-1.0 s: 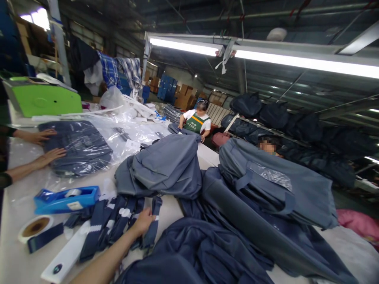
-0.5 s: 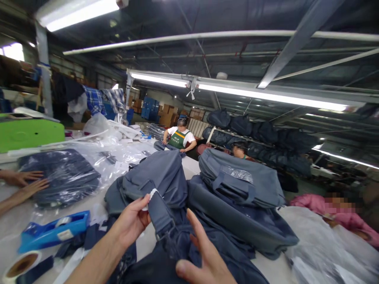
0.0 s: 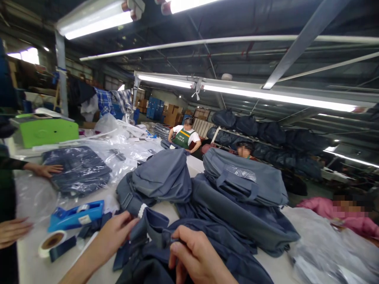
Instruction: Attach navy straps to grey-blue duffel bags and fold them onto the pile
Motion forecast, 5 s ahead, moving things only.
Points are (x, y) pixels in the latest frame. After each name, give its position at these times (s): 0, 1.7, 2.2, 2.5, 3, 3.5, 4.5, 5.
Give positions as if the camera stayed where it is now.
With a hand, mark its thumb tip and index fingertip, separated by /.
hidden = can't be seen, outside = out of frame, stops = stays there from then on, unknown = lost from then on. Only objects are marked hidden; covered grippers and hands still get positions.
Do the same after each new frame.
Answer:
grey-blue duffel bag: (172, 264) (180, 256) (188, 223) (186, 232) (164, 270) outside outside outside
right hand: (169, 247)/(172, 257) outside/(138, 270) unknown

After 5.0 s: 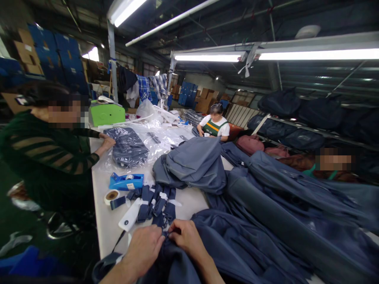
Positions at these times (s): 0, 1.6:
navy shoulder strap: (108, 266) (159, 245)
grey-blue duffel bag: (184, 264) (200, 264)
left hand: (161, 234)/(160, 242) (165, 221)/(168, 225)

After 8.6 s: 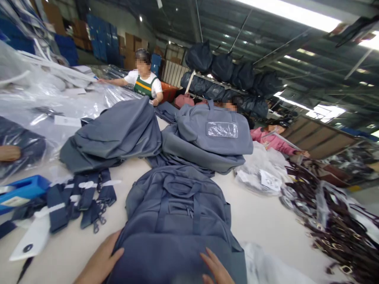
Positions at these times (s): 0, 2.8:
grey-blue duffel bag: (175, 245) outside
left hand: (122, 246)/(122, 232) outside
right hand: (206, 277)/(201, 258) (195, 234)/(195, 240)

